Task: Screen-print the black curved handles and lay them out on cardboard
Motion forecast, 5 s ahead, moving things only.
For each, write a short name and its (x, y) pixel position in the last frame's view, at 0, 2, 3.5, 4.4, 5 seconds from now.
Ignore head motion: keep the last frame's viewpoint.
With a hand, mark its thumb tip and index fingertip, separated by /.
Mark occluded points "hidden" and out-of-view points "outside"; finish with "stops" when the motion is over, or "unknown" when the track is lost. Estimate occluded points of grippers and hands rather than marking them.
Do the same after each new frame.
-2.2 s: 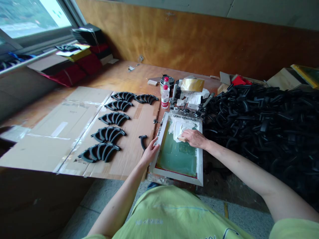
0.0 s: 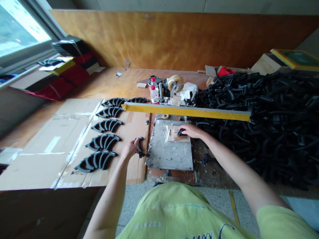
screen-printing frame with green mesh: (183, 111) (176, 136) (175, 143) (183, 112) (183, 112)
black curved handle: (140, 152) hidden hidden (133, 147) (133, 147)
black curved handle: (181, 132) hidden hidden (129, 155) (129, 154)
left hand: (140, 138)/(141, 145) (146, 126)/(152, 129) (149, 134)/(152, 132) (130, 152)/(137, 158) (139, 134)/(140, 141)
right hand: (184, 132)/(180, 131) (204, 118)/(201, 115) (182, 108)/(182, 101) (196, 137)/(193, 134) (180, 128)/(184, 131)

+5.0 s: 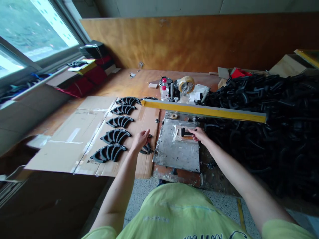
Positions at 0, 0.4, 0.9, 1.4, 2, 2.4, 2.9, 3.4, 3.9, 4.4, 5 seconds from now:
screen-printing frame with green mesh: (195, 110) (196, 109) (187, 127) (180, 143) (181, 143) (185, 133) (193, 111) (193, 111) (193, 111) (184, 137) (181, 143)
small wooden squeegee: (184, 100) (184, 100) (184, 100) (180, 117) (179, 133) (186, 102) (186, 102) (186, 102) (186, 102) (186, 102) (179, 129)
black curved handle: (187, 133) (182, 132) hidden hidden hidden hidden (174, 137) (136, 156) (135, 154) (135, 152) (135, 152)
left hand: (149, 131)/(149, 138) (151, 107)/(156, 112) (152, 117)/(159, 118) (161, 143)/(159, 138) (161, 143)/(159, 139) (152, 123)/(159, 124) (171, 137)/(175, 141) (135, 155)/(139, 161) (150, 128)/(152, 132) (153, 124)/(160, 126) (161, 144)/(159, 139)
right hand: (189, 128)/(193, 131) (182, 134)/(183, 127) (195, 130)/(194, 129) (181, 122)/(180, 121) (183, 134)/(180, 134) (202, 108)/(202, 104) (178, 143)/(177, 141) (219, 139)/(218, 136) (187, 135)/(182, 134) unknown

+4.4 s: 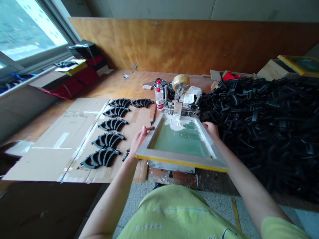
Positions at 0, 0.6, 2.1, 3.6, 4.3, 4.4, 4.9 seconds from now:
screen-printing frame with green mesh: (178, 139) (176, 145) (185, 115) (177, 143) (176, 145) stops
small wooden squeegee: (177, 109) (172, 132) (179, 107) (179, 107) (174, 138) (173, 135) (175, 119)
black curved handle: hidden hidden (163, 147) (125, 164) stops
left hand: (147, 127)/(154, 129) (156, 147)/(154, 142) (164, 146)/(170, 150) (148, 134)/(153, 132) (155, 150)/(154, 145) stops

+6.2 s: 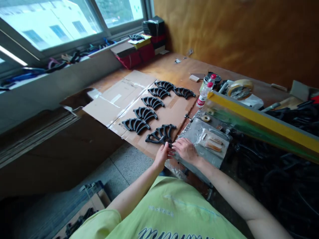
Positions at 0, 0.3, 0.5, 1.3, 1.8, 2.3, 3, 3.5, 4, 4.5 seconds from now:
black curved handle: (170, 130) (171, 128) (171, 128) (174, 126) (172, 125) (171, 125) (173, 123) (177, 115) (187, 102) (186, 102)
black curved handle: (166, 131) (166, 131) (166, 131) (168, 128) (166, 125) (167, 125) (168, 122) (172, 114) (183, 100) (182, 101)
black curved handle: (161, 133) (161, 133) (161, 133) (161, 133) (161, 128) (162, 126) (163, 124) (167, 116) (178, 99) (177, 100)
black curved handle: (157, 136) (157, 136) (157, 136) (154, 135) (155, 130) (157, 129) (158, 127) (162, 118) (173, 99) (173, 99)
black curved handle: (152, 140) (152, 140) (152, 140) (149, 138) (150, 133) (152, 133) (153, 133) (158, 121) (169, 100) (169, 99)
black curved handle: (169, 144) (148, 148) (150, 148) (148, 147) (148, 147) (148, 147) (148, 147) (148, 147) (148, 147) (154, 142)
left hand: (168, 142)/(171, 148) (148, 146)/(153, 152) (150, 145)/(153, 153) (157, 143)/(159, 137) (157, 138)/(160, 133) (158, 139)/(158, 131) (159, 140)/(158, 138) (163, 129)/(162, 127) (172, 102)/(172, 103) (158, 137)/(157, 137)
right hand: (173, 147)/(173, 146) (169, 133)/(169, 130) (167, 133)/(168, 132) (169, 134)/(171, 132) (167, 132)/(168, 131) (159, 139)/(160, 133) (161, 135)/(162, 131) (164, 125)/(166, 122) (173, 105)/(175, 103) (176, 120)/(175, 118)

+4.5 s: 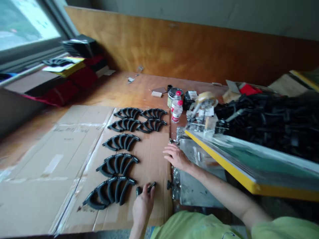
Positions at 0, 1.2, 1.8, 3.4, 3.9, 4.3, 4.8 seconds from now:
screen-printing frame with green mesh: (249, 163) (249, 163) (237, 187) (222, 183) (265, 161) (255, 155) (255, 155)
small wooden squeegee: (210, 125) (210, 125) (210, 125) (231, 156) (246, 139) stops
black curved handle: (146, 189) (219, 209) stops
black curved handle: hidden (205, 158) hidden hidden (206, 157) (183, 178) (157, 177)
left hand: (152, 188)/(149, 186) (178, 175)/(174, 166) (198, 176)/(195, 168) (195, 183)/(183, 169) (204, 151)/(201, 143) (186, 177)/(189, 182) (166, 175)/(163, 185)
right hand: (165, 156)/(162, 153) (211, 161)/(204, 156) (234, 151)/(227, 150) (210, 150)/(206, 141) (218, 155)/(216, 150) (222, 173)/(215, 172) (243, 165)/(237, 159)

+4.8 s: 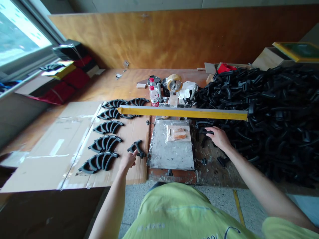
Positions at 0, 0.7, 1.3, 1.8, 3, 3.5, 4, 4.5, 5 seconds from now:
screen-printing frame with green mesh: (181, 113) (175, 135) (173, 143) (174, 144) (179, 111) (179, 111) (175, 143) stops
small wooden squeegee: (173, 100) (173, 100) (171, 133) (172, 128) (174, 100) (174, 100) (174, 100) (172, 131) (174, 135)
black curved handle: (206, 133) hidden hidden hidden (127, 160) (127, 159) stops
left hand: (140, 147)/(138, 155) (137, 127)/(148, 128) (153, 147)/(152, 142) (153, 146)/(151, 142) (129, 159)/(134, 163) (137, 122)/(142, 123) (146, 139)/(150, 137) (153, 148)/(151, 142) (153, 147)/(151, 143)
right hand: (206, 135)/(202, 131) (197, 125)/(191, 121) (178, 131)/(176, 133) (174, 130)/(172, 128) (197, 135)/(196, 135) (181, 134)/(177, 132) unknown

